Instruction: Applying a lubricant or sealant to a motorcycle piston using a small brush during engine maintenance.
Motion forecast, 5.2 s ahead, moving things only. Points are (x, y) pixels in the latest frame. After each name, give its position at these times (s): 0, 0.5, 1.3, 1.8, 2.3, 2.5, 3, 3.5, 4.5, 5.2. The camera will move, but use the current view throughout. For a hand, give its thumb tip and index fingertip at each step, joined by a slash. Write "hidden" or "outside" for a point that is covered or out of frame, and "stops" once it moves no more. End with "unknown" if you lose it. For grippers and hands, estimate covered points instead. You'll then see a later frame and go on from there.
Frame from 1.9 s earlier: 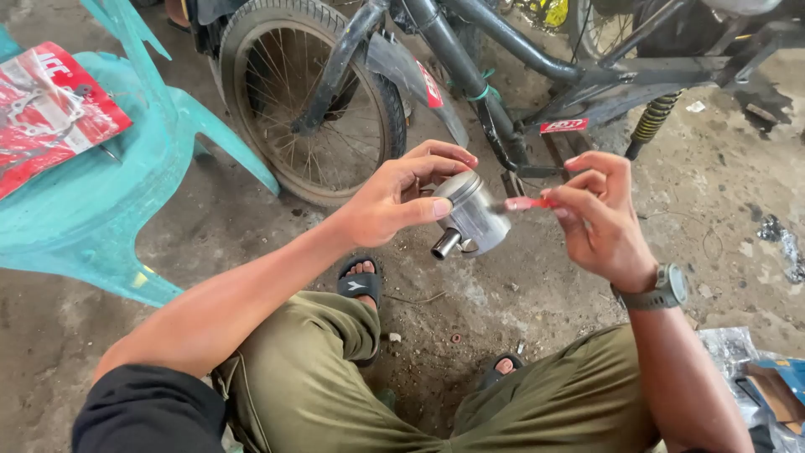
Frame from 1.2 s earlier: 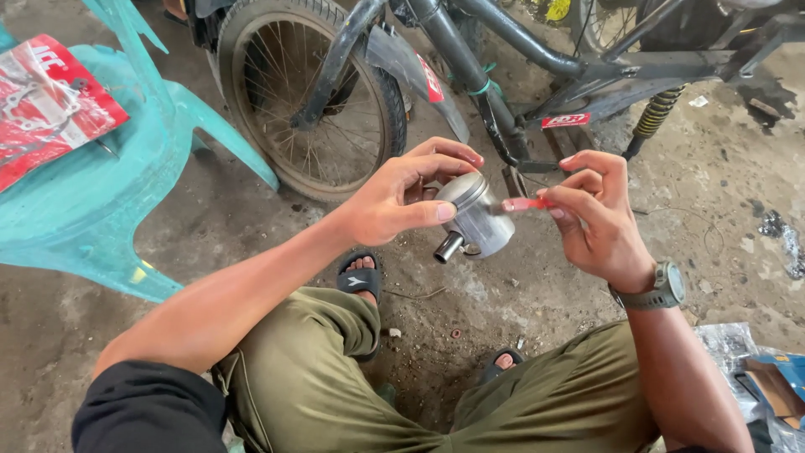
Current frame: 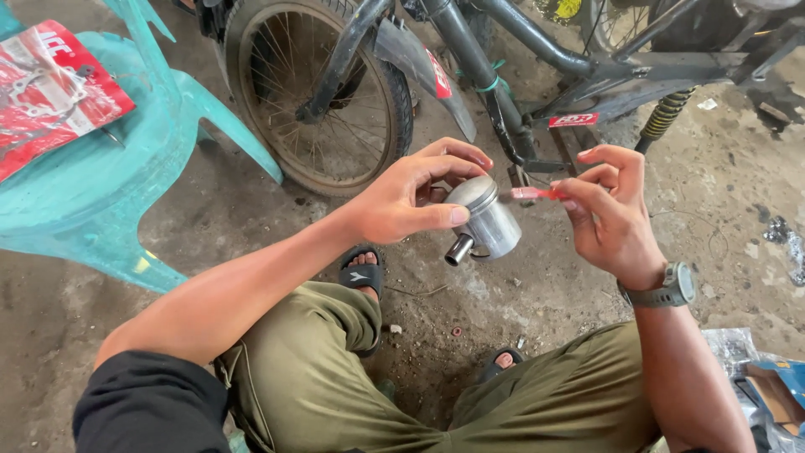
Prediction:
silver metal piston with pin: (484, 218) (479, 216) (479, 218) (481, 218) (481, 218) (481, 216) (480, 217) (480, 218) (488, 222) (501, 230)
small red toothbrush: (546, 194) (535, 206) (542, 192) (539, 204) (543, 192) (538, 202) (542, 189) (537, 202) (536, 205) (552, 202)
left hand: (465, 212)/(488, 183) (461, 211)/(483, 178) (461, 217)/(484, 180) (463, 215)/(486, 179) (463, 215)/(488, 180) (462, 214)/(485, 178) (461, 217)/(485, 179) (460, 216)/(485, 180) (468, 229)/(492, 183) (478, 233)/(501, 191)
right hand: (571, 196)/(556, 188) (556, 207)/(540, 197) (560, 197)/(549, 189) (558, 205)/(544, 197) (562, 196)/(551, 188) (558, 206)/(543, 195) (565, 194)/(551, 186) (555, 206)/(539, 196) (561, 207)/(547, 195) (584, 209)/(569, 199)

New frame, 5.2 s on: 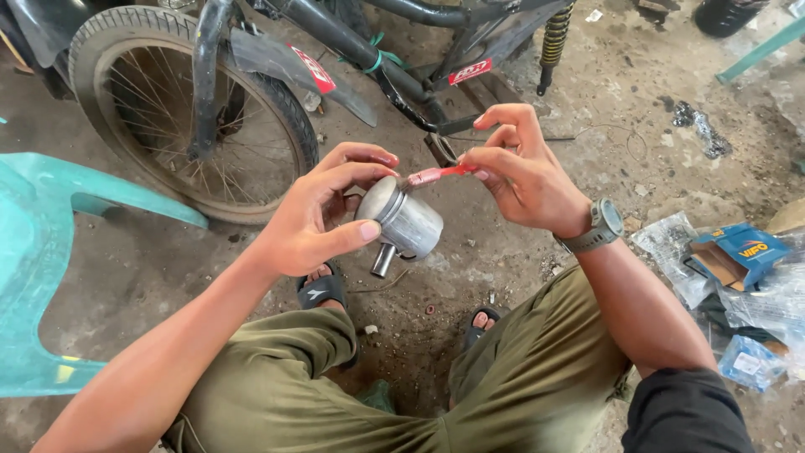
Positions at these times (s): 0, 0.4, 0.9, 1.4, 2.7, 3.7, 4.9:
silver metal piston with pin: (402, 219) (402, 217) (400, 218) (400, 218) (398, 219) (393, 220) (374, 220)
small red toothbrush: (449, 171) (447, 171) (445, 178) (446, 176) (443, 178) (439, 169) (418, 189)
left hand: (377, 231)/(392, 179) (376, 231)/(393, 177) (374, 231)/(390, 178) (373, 231)/(389, 178) (372, 231)/(388, 177) (368, 234)/(384, 180) (347, 232)/(362, 178)
right hand: (480, 168)/(465, 162) (479, 166)/(463, 161) (474, 173)/(459, 167) (475, 170)/(459, 166) (471, 172)/(455, 167) (472, 163)/(455, 159) (444, 181)/(428, 177)

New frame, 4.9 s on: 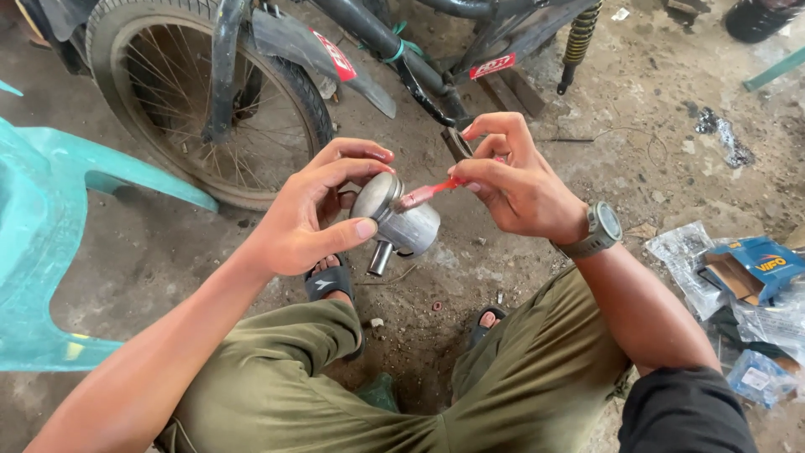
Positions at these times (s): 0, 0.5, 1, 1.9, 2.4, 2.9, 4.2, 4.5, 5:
small red toothbrush: (443, 186) (448, 165) (443, 183) (450, 165) (449, 176) (451, 166) (455, 167) (455, 167) (451, 180)
right hand: (471, 180)/(454, 174) (481, 161)/(465, 154) (475, 177)/(457, 170) (481, 162)/(467, 157) (480, 172)/(460, 165) (482, 161)/(465, 156) (483, 166)/(467, 157) (483, 164)/(466, 157) (478, 175)/(461, 169)

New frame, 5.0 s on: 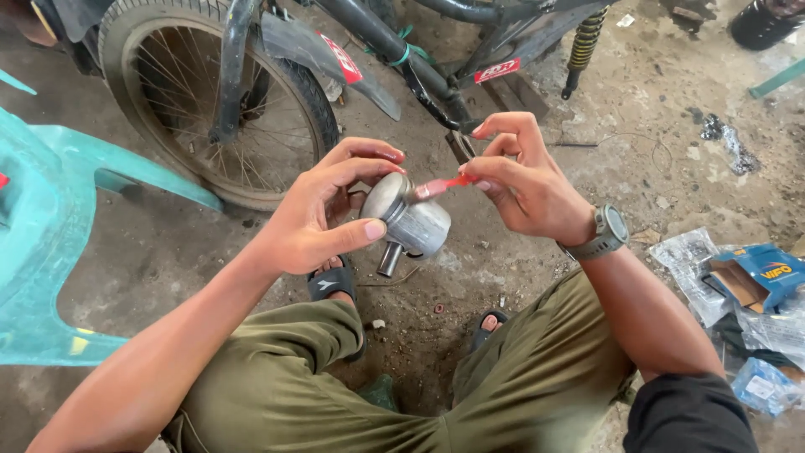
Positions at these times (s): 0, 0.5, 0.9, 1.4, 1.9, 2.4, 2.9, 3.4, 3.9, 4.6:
silver metal piston with pin: (409, 216) (410, 217) (410, 218) (412, 219) (421, 221) (422, 223) (428, 224) stops
small red toothbrush: (455, 181) (457, 172) (458, 173) (460, 176) (465, 182) (465, 183) (470, 185) stops
left hand: (382, 232)/(399, 176) (383, 229)/(400, 174) (383, 232)/(399, 177) (382, 232)/(401, 175) (392, 234)/(410, 178) (396, 232)/(414, 184) (400, 233)/(419, 184) stops
right hand: (482, 177)/(465, 170) (488, 168)/(470, 160) (488, 170)/(471, 163) (490, 173)/(471, 165) (498, 178)/(477, 170) (496, 178)/(480, 175) (504, 178)/(487, 176) stops

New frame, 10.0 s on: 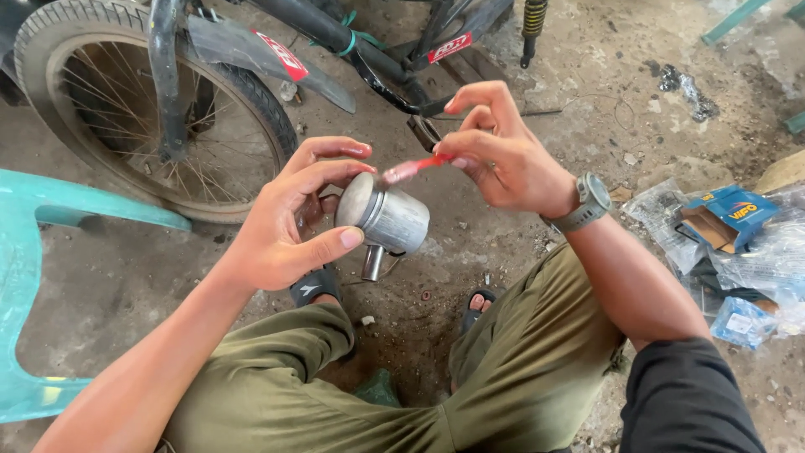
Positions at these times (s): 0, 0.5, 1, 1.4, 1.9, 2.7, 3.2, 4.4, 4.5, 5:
silver metal piston with pin: (385, 215) (381, 216) (382, 216) (386, 216) (385, 215) (385, 215) (382, 211) (380, 203) (382, 202) (374, 203)
small red toothbrush: (426, 162) (422, 167) (422, 170) (426, 166) (427, 166) (427, 162) (428, 171) (434, 172) (440, 149) (430, 173)
right hand: (454, 157)/(439, 153) (451, 162)/(433, 157) (452, 161)/(435, 158) (456, 159)/(440, 156) (457, 157)/(440, 154) (458, 154)/(442, 153) (455, 162)/(437, 158) (454, 158)/(440, 155) (460, 141)/(451, 138) (453, 165)/(436, 160)

